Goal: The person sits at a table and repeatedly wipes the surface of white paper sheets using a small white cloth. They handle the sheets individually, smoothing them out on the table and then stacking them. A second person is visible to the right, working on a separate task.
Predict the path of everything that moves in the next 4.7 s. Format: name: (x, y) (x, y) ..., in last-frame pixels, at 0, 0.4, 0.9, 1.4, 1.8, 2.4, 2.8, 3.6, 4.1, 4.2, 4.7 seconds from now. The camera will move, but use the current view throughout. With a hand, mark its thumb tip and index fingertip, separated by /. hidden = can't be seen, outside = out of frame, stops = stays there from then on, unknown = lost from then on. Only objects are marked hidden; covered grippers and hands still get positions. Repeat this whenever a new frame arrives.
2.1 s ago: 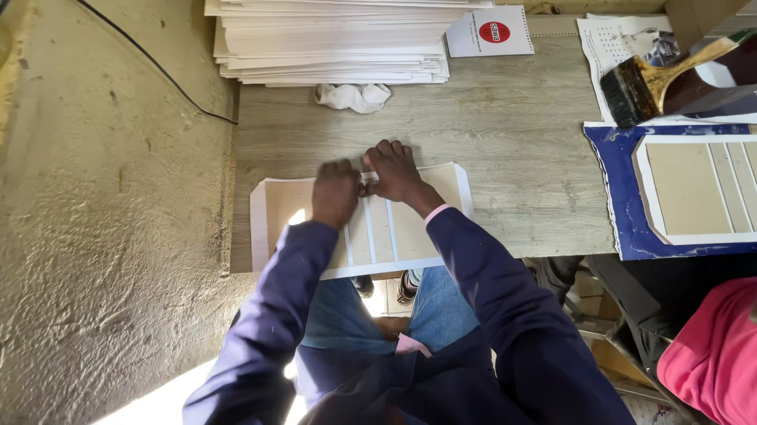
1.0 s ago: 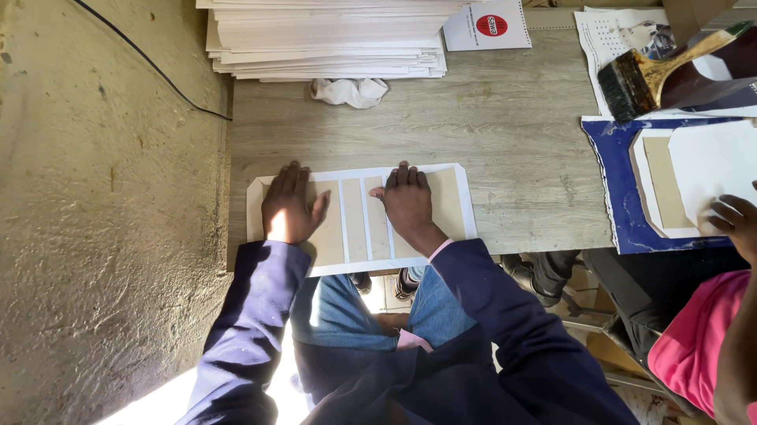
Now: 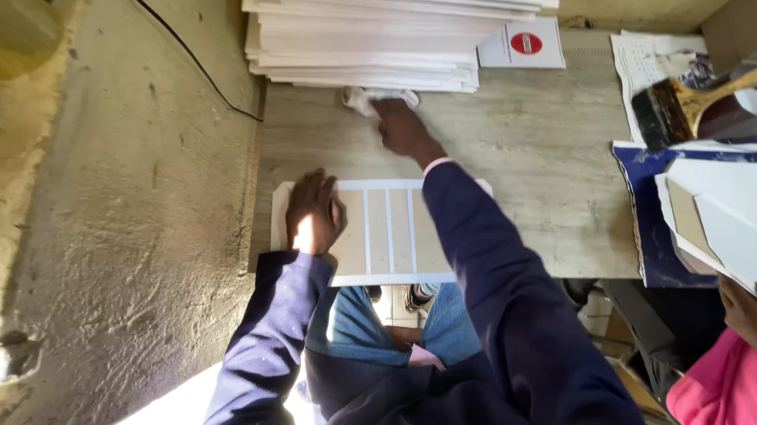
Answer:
white paper-covered cardboard cover: (381, 231) (384, 229) (385, 232) (383, 232) (380, 235) (391, 268) (406, 251) (402, 262) (402, 267) stops
small white cloth: (378, 100) (449, 176) (410, 178) (329, 184) (306, 146) (339, 104) stops
left hand: (333, 200)/(333, 179) (327, 197)/(329, 187) (331, 197)/(324, 186) (329, 200)/(326, 202) (366, 254)/(354, 278) (301, 216)/(296, 204) (344, 167)/(348, 160) (344, 170)/(339, 164) (332, 182)/(336, 173) (334, 183)/(338, 176) (338, 175)/(342, 173)
right hand: (379, 125)/(371, 99) (463, 192)/(463, 191) (423, 184)/(426, 180) (347, 181)/(345, 179) (305, 154)/(309, 143) (427, 222)/(435, 224) (449, 146)/(450, 136) (452, 155)/(447, 162) (449, 158)/(444, 162) (448, 159)/(443, 163) (447, 165)/(441, 171)

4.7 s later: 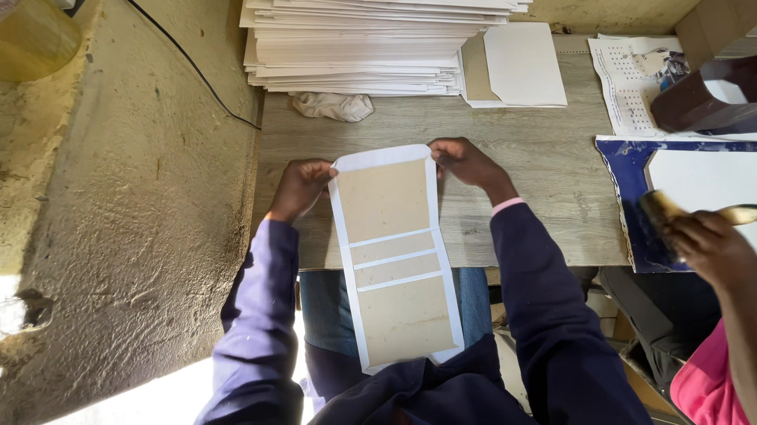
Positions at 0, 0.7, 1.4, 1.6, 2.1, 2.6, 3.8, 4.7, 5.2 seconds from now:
white paper-covered cardboard cover: (394, 260) (388, 255) (399, 254) (393, 253) (395, 254) (398, 251) (425, 275) (416, 273) (422, 272)
small white cloth: (332, 106) (332, 106) (332, 106) (329, 105) (443, 124) (450, 122) stops
left hand: (331, 171)/(336, 170) (361, 185)/(354, 181) (365, 187)/(367, 165) (363, 188)/(367, 171) (348, 188)/(357, 184) (294, 207)/(305, 197) (360, 196)/(361, 193) (355, 185)/(357, 184) (362, 193)/(369, 182)
right hand: (434, 158)/(428, 164) (371, 188)/(374, 179) (377, 157)/(388, 160) (345, 128)/(339, 120) (452, 156)/(440, 141) (364, 322)/(365, 317) (473, 186)/(471, 181) (471, 171)/(466, 181) (480, 169)/(474, 174)

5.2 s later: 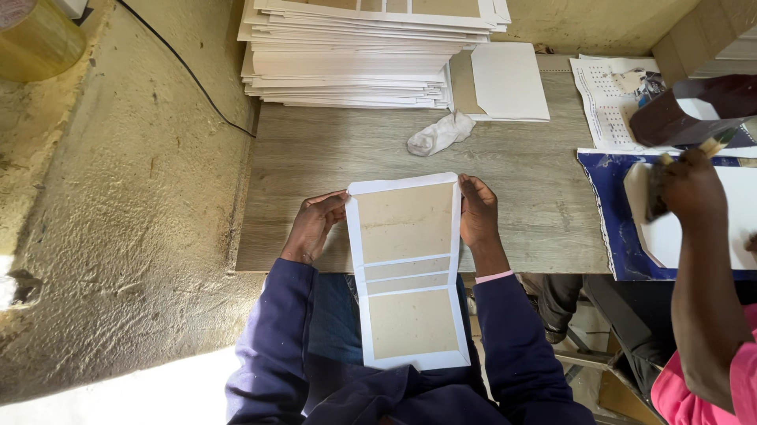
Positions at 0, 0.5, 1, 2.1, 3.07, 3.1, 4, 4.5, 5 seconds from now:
white paper-covered cardboard cover: (407, 275) (392, 253) (388, 253) (391, 256) (392, 253) (393, 253) (343, 173) (389, 194) (384, 191)
small white cloth: (440, 136) (440, 136) (440, 136) (429, 133) (502, 183) (506, 185) (503, 190) (512, 191) (435, 201)
left hand: (350, 197)/(356, 187) (340, 161)/(342, 156) (348, 186)/(351, 175) (358, 186)/(367, 173) (346, 210)/(344, 207) (343, 217)/(339, 221) (343, 185)/(318, 157) (400, 240)/(404, 222) (390, 194)/(367, 173)
right hand: (463, 176)/(458, 181) (422, 159)/(424, 154) (362, 176)/(370, 166) (418, 136)/(419, 124) (479, 187)/(484, 186) (484, 190)/(489, 190) (482, 197)/(487, 197) (512, 184)/(510, 187) (415, 213)/(416, 214)

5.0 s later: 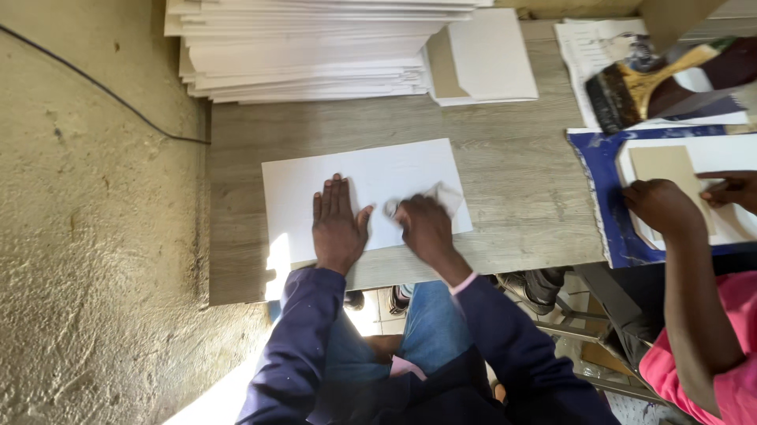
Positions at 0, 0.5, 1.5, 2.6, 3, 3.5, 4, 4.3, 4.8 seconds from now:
small white cloth: (421, 202) (443, 147) (445, 154) (426, 157) (436, 219) (404, 190) (386, 150) (391, 209) (404, 143)
left hand: (372, 205)/(345, 181) (368, 205)/(343, 185) (366, 206)/(344, 188) (384, 210)/(350, 185) (383, 210)/(352, 187) (342, 207)/(312, 177) (343, 206)/(302, 184) stops
right hand: (401, 219)/(402, 219) (432, 138)/(437, 141) (422, 141)/(432, 127) (418, 163)/(425, 162) (417, 230)/(424, 229) (381, 199)/(390, 199) (377, 148)/(379, 148) (379, 223)/(384, 223) (401, 147)/(407, 144)

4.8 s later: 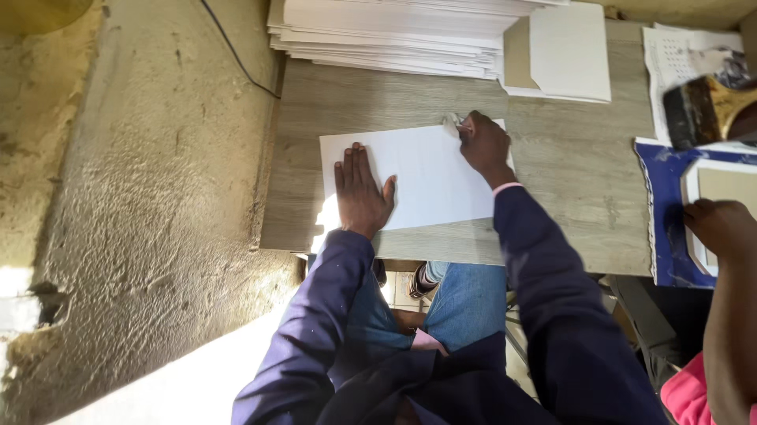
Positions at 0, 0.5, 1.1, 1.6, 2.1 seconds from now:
small white cloth: (465, 125) (436, 201) (415, 148) (398, 138) (481, 162)
left hand: (397, 178)/(362, 149) (396, 174)/(361, 149) (384, 173)/(358, 148) stops
right hand: (460, 129)/(466, 127) (424, 213)/(421, 210) (412, 153)/(411, 157) (401, 136)/(399, 140) (485, 171)/(482, 166)

